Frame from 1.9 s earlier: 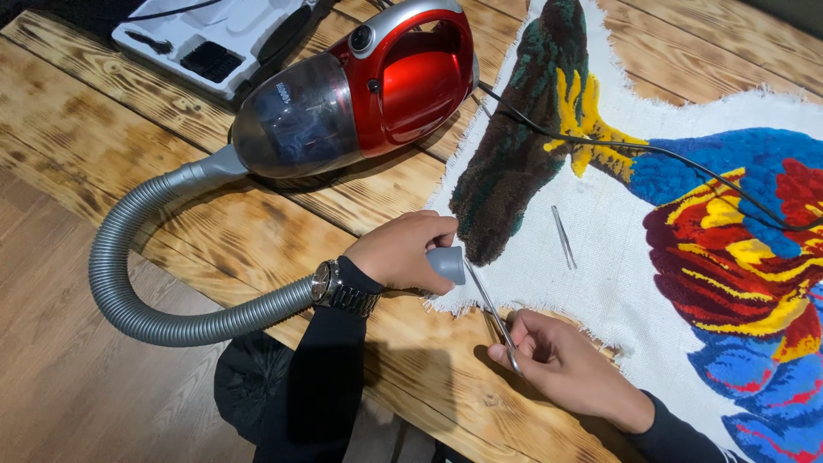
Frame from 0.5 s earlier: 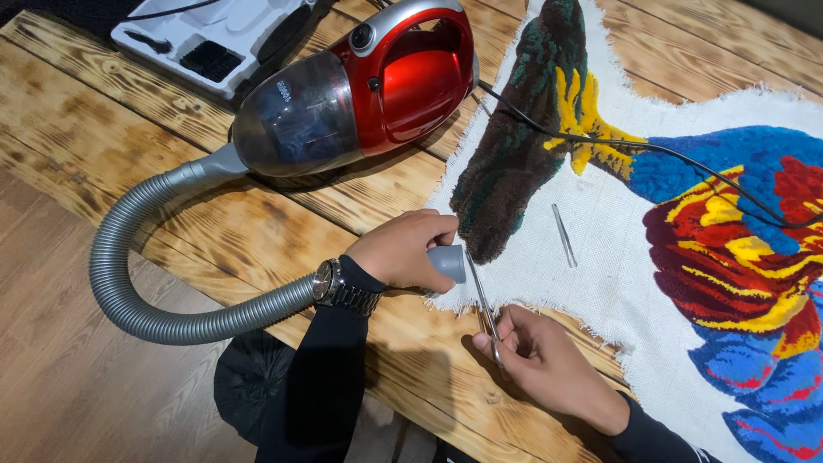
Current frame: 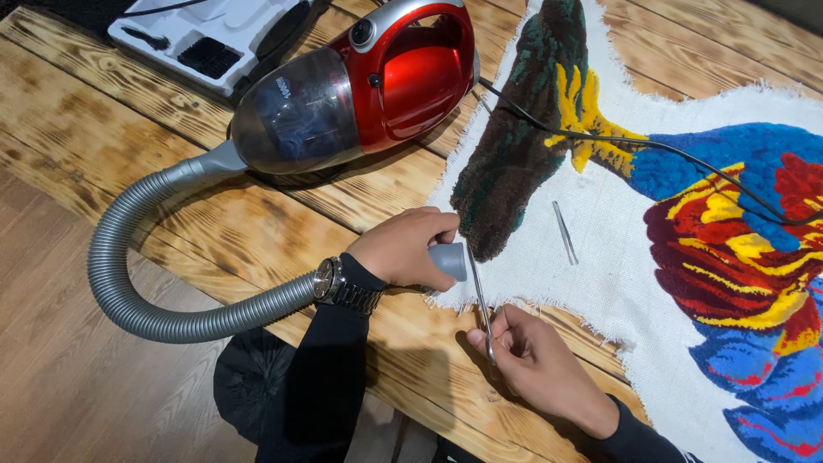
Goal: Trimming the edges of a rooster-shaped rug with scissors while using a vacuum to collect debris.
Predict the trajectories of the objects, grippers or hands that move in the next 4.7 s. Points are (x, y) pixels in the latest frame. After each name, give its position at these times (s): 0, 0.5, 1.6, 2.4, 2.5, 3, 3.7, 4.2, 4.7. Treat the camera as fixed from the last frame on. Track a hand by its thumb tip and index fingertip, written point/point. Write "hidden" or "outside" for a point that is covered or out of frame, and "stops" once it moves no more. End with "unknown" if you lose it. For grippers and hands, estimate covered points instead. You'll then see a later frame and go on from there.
metal scissors: (482, 306) (480, 313) (483, 312) (520, 298) (526, 292) (563, 260) (545, 238) (564, 242) (601, 233)
grey vacuum hose nozzle: (446, 261) (448, 262) (449, 262) (450, 233) (453, 230) (443, 239) (486, 195) (508, 198) (497, 181)
left hand: (448, 284)/(431, 248) (447, 285)/(432, 248) (447, 285)/(433, 248) (458, 260)/(444, 225) (464, 255)/(450, 222) (452, 264)/(438, 226) (497, 218)/(476, 170) (516, 221)/(501, 172) (512, 207)/(494, 162)
right hand: (474, 335)/(498, 351) (472, 345)/(505, 357) (475, 345)/(501, 360) (513, 337)/(532, 349) (526, 329)/(540, 342) (566, 296)/(564, 299) (529, 282)/(542, 283) (546, 277)/(555, 281) (584, 268)/(585, 272)

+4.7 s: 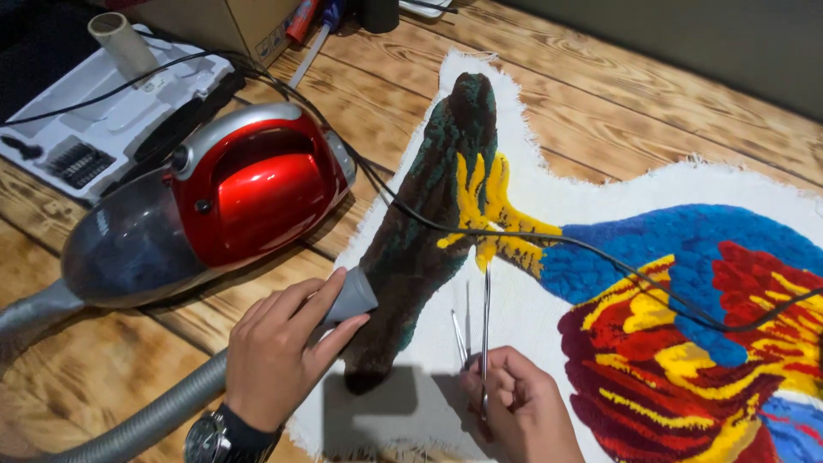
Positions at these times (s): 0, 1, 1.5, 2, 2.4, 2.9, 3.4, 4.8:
metal scissors: (486, 334) (493, 305) (452, 351) (379, 423) (358, 436) (366, 443) (359, 429) (375, 433)
grey vacuum hose nozzle: (348, 296) (390, 269) (237, 391) (226, 368) (184, 293) (286, 365) (296, 360) (279, 375)
left hand: (365, 324)/(346, 275) (393, 294)/(388, 242) (233, 422)/(243, 358) (227, 393)/(224, 343) (197, 326)/(202, 270) (290, 401)/(287, 348) (301, 395)/(296, 347) (281, 413)/(284, 354)
right hand: (466, 376)/(470, 379) (470, 336)/(476, 336) (412, 389)/(427, 397) outside outside outside outside outside

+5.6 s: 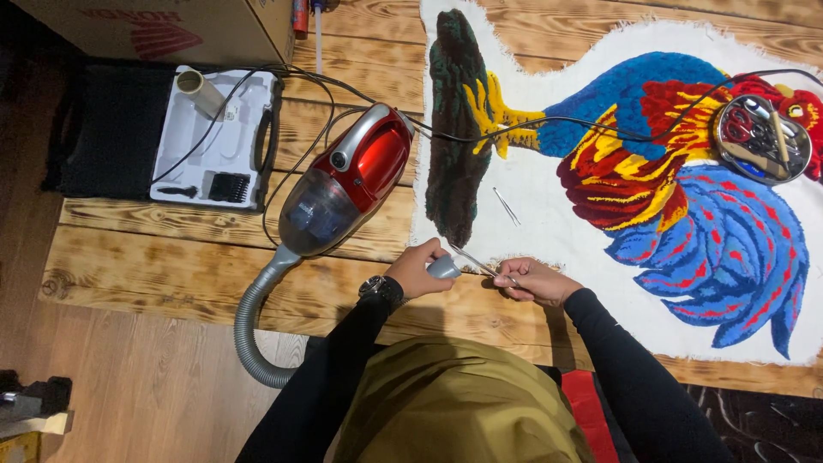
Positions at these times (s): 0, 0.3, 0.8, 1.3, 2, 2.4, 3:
grey vacuum hose nozzle: (442, 268) (441, 262) (423, 274) (435, 253) stops
left hand: (452, 283)/(443, 261) (452, 276)/(437, 257) (433, 288)/(422, 265) (445, 265)/(431, 248) stops

